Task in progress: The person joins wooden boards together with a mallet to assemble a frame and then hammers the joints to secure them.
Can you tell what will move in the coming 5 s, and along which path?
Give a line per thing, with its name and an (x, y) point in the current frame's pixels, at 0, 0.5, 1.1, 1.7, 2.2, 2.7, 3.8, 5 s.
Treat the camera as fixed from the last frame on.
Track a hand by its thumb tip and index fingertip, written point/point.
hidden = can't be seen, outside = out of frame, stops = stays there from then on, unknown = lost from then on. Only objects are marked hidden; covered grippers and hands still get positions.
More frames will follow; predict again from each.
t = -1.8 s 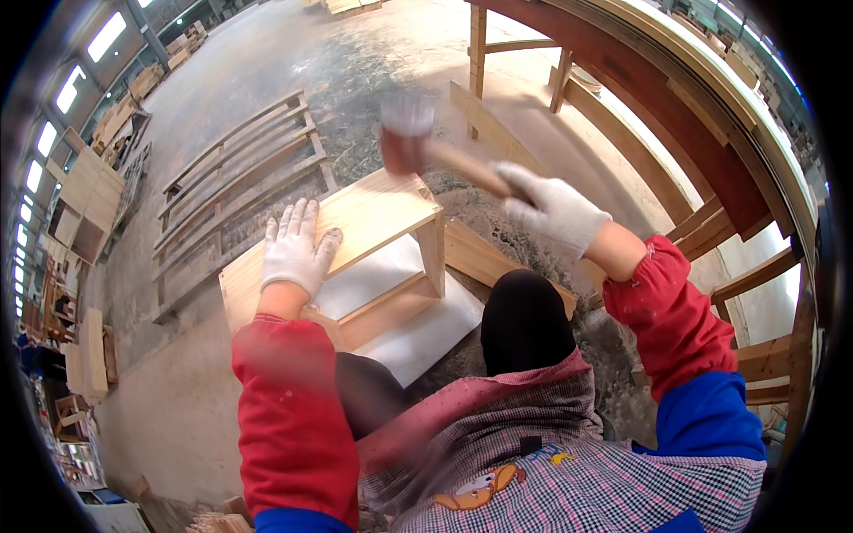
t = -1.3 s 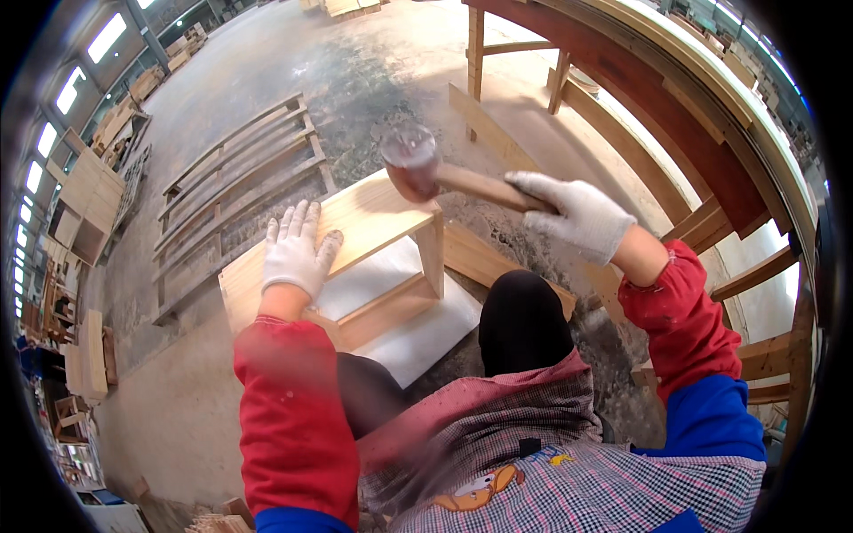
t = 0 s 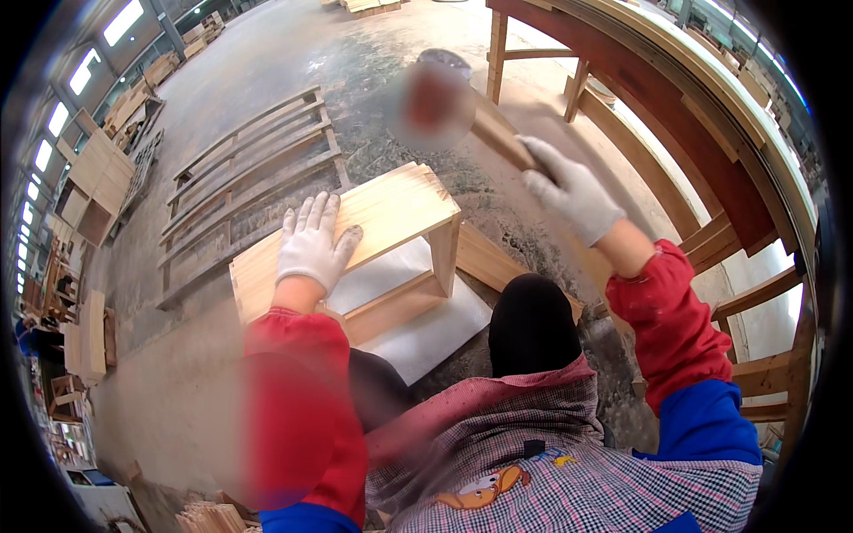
red-headed mallet with wooden handle: (467, 111) (442, 150) (442, 152) (448, 146) (461, 280) (431, 258) (246, 272) (260, 256)
light wooden box frame: (372, 220) (371, 221) (371, 219) (370, 221) (370, 217) (373, 218) (340, 251) (340, 248)
left hand: (353, 232)/(329, 198) (353, 232)/(330, 197) (353, 231)/(329, 196) (348, 232)/(328, 196) (346, 232)/(328, 195) (347, 233)/(331, 197) (289, 297)/(270, 285) (293, 298)/(267, 279)
right hand: (526, 181)/(519, 146) (508, 205)/(503, 167) (511, 214)/(503, 174) (507, 209)/(505, 170) (502, 343)/(486, 335) (421, 272)/(424, 283) (317, 280)/(306, 248) (325, 269)/(312, 233)

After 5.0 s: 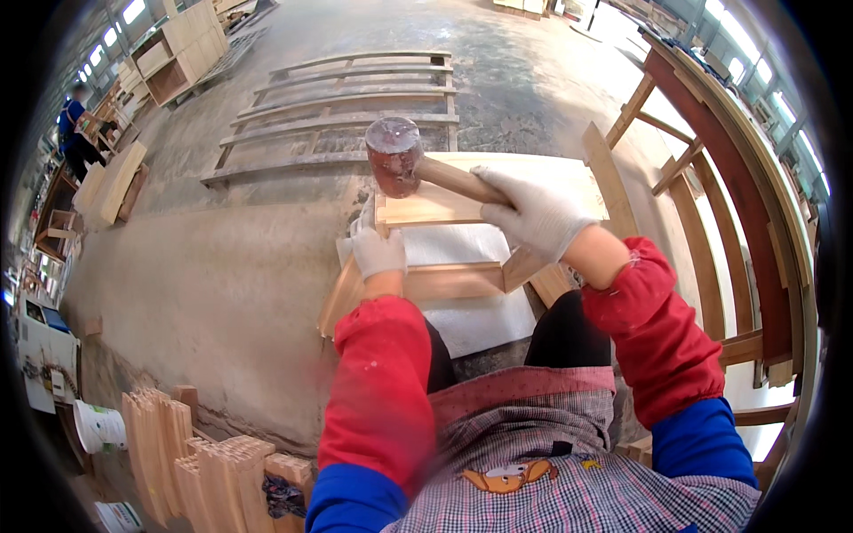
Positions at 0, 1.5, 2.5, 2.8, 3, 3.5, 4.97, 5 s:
red-headed mallet with wooden handle: (421, 167) (495, 121) (471, 147) (469, 145) (463, 145) (484, 146) (416, 166) (418, 160)
blue-grey rag: (284, 496) (284, 496) (343, 205) (407, 164) (393, 150) (362, 178) (384, 225) (384, 225)
left hand: (392, 227)/(373, 196) (404, 280)/(367, 249) (331, 242)/(311, 190) (387, 189)/(381, 157) (380, 164)/(366, 144) (356, 170)/(336, 162) (384, 226)/(349, 215) (384, 227)/(349, 215)
right hand: (489, 211)/(484, 173) (541, 170)/(542, 148) (514, 200)/(519, 175) (512, 200)/(512, 178) (509, 198)/(509, 178) (526, 200)/(523, 178) (481, 209)/(470, 176) (483, 204)/(473, 168)

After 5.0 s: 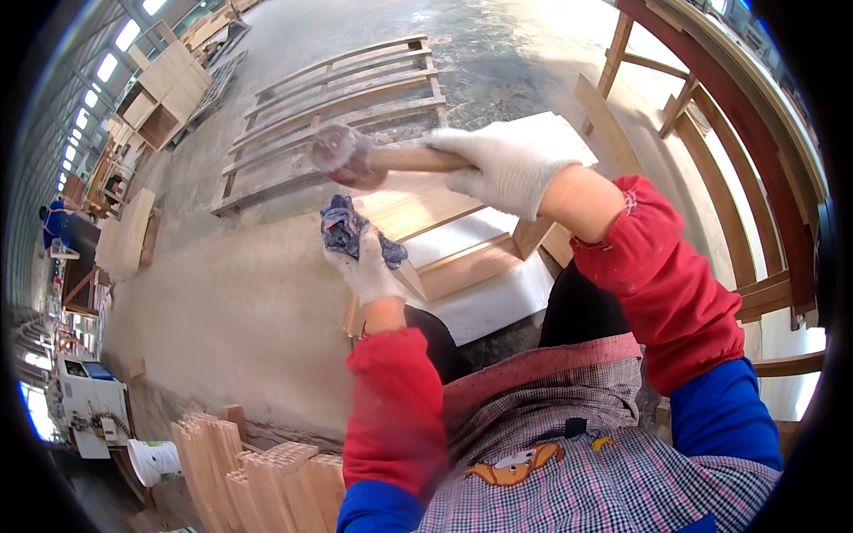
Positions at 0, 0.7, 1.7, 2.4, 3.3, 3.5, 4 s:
red-headed mallet with wooden handle: (377, 159) (371, 171) (383, 180) (397, 207) (399, 194) (483, 289) (443, 276)
light wooden box frame: (444, 195) (465, 159) (458, 158) (464, 166) (468, 167) (472, 177) (468, 175)
blue-grey rag: (352, 231) (348, 237) (354, 232) (354, 241) (355, 243) (364, 252) (350, 201)
left hand: (371, 226)/(338, 220) (359, 239)/(333, 220) (390, 242)/(353, 232) (390, 242)/(354, 230) (385, 244)/(350, 231) (374, 251)/(353, 233) (358, 204)/(343, 175)
right hand: (450, 187)/(437, 151) (438, 204)/(429, 173) (462, 202)/(449, 166) (487, 235)/(474, 200) (495, 243)/(480, 213) (542, 310)/(516, 302) (470, 313)/(466, 310)

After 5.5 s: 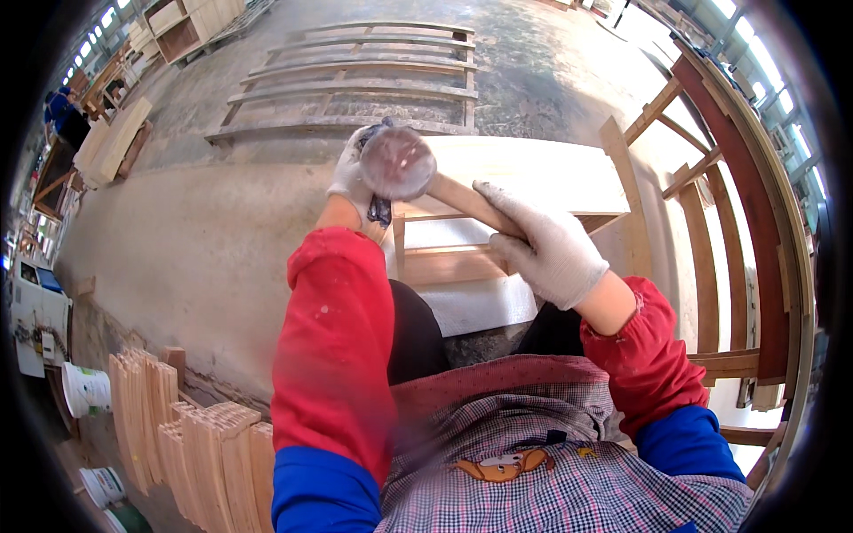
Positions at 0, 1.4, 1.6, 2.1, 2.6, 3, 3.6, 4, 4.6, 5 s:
red-headed mallet with wooden handle: (429, 183) (539, 164) (539, 169) (538, 171) (536, 158) (463, 147) (443, 152) (448, 121) (467, 167) (660, 192)
light wooden box frame: (507, 169) (503, 186) (503, 186) (503, 186) (503, 186) (518, 154) (484, 188) (482, 180) (542, 176) (542, 176)
blue-grey rag: (377, 203) (355, 182) (361, 199) (373, 193) (379, 233) (396, 233) (394, 225) (393, 228) (400, 259) (453, 183)
left hand: (367, 133)/(381, 125) (349, 141)/(355, 134) (349, 172)/(361, 154) (388, 160)/(385, 133) (363, 206)/(344, 190) (406, 214)/(375, 193) (406, 213)/(379, 194) (405, 213)/(377, 194) (381, 219)/(361, 200) (452, 125)/(436, 103)
right hand: (505, 237)/(490, 185) (564, 227)/(563, 192) (567, 232)/(568, 199) (566, 233)/(568, 195) (566, 228)/(570, 188) (528, 225)/(523, 174) (508, 194)/(499, 148) (502, 181)/(499, 140) (514, 218)/(509, 185) (671, 254)/(675, 228)

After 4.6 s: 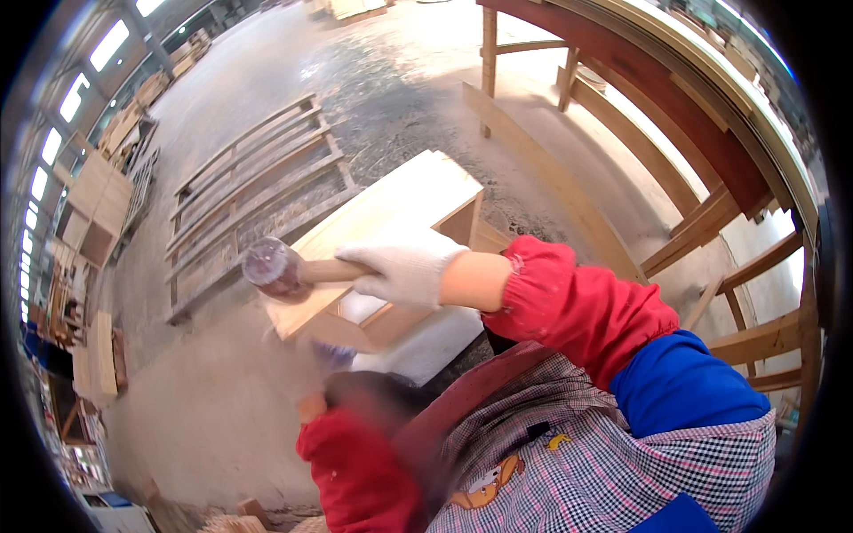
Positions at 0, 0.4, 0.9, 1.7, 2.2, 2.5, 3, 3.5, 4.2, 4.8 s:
red-headed mallet with wooden handle: (304, 272) (487, 146) (476, 107) (454, 128) (448, 140) (447, 128) (463, 127) (445, 106) (475, 137) (500, 171)
blue-grey rag: (332, 353) (307, 288) (325, 268) stops
left hand: (297, 334)/(277, 329) (273, 250)/(254, 240) (330, 226)/(310, 216) stops
right hand: (365, 282)/(351, 254) (539, 193)/(532, 162) (528, 155)/(522, 121) (494, 173)/(489, 139) (493, 173)/(486, 146) (494, 162)/(485, 136) (506, 148)/(499, 131) (502, 142)/(491, 118) (529, 164)/(521, 136) (544, 207)/(535, 184)

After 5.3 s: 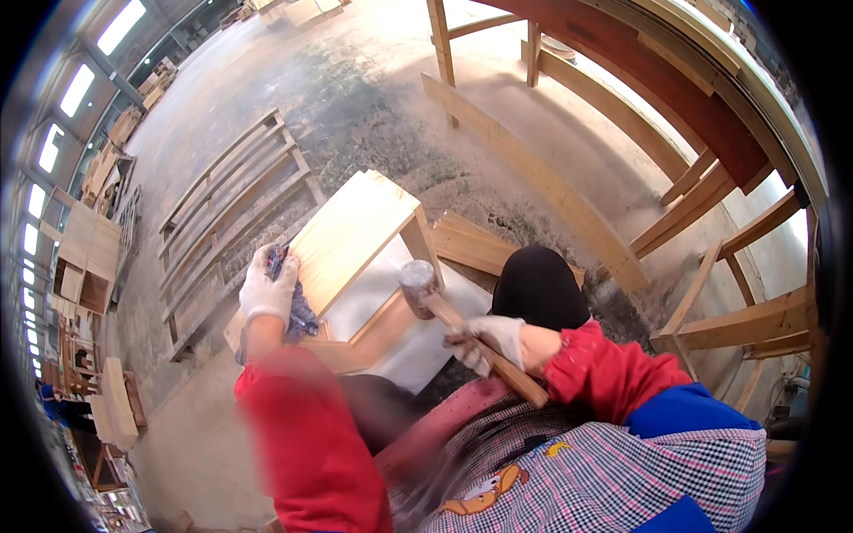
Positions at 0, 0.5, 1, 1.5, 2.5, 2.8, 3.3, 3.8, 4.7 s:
red-headed mallet with wooden handle: (440, 306) (430, 268) (429, 271) (466, 169) (417, 156) (417, 155) (489, 178) (419, 239) (489, 176)
light wooden box frame: (346, 236) (352, 234) (353, 232) (353, 232) (352, 232) (351, 234) (344, 243) (280, 296) (322, 180)
blue-grey rag: (297, 301) (302, 300) (305, 298) (307, 297) (307, 299) (306, 301) (321, 324) (428, 360) (315, 368)
left hand: (291, 260)/(272, 249) (295, 255)/(274, 247) (298, 252)/(277, 244) (300, 248)/(279, 241) (297, 251)/(277, 243) (297, 252)/(278, 244) (310, 285)/(304, 266) (429, 314)/(395, 301) (266, 353)/(266, 326)
right hand: (449, 337)/(455, 341) (431, 295)/(437, 302) (437, 289)/(441, 307) (513, 243)/(503, 201) (459, 198)/(452, 159) (459, 195)/(450, 157) (490, 188)/(489, 198) (438, 274)/(431, 266) (496, 189)/(476, 185)

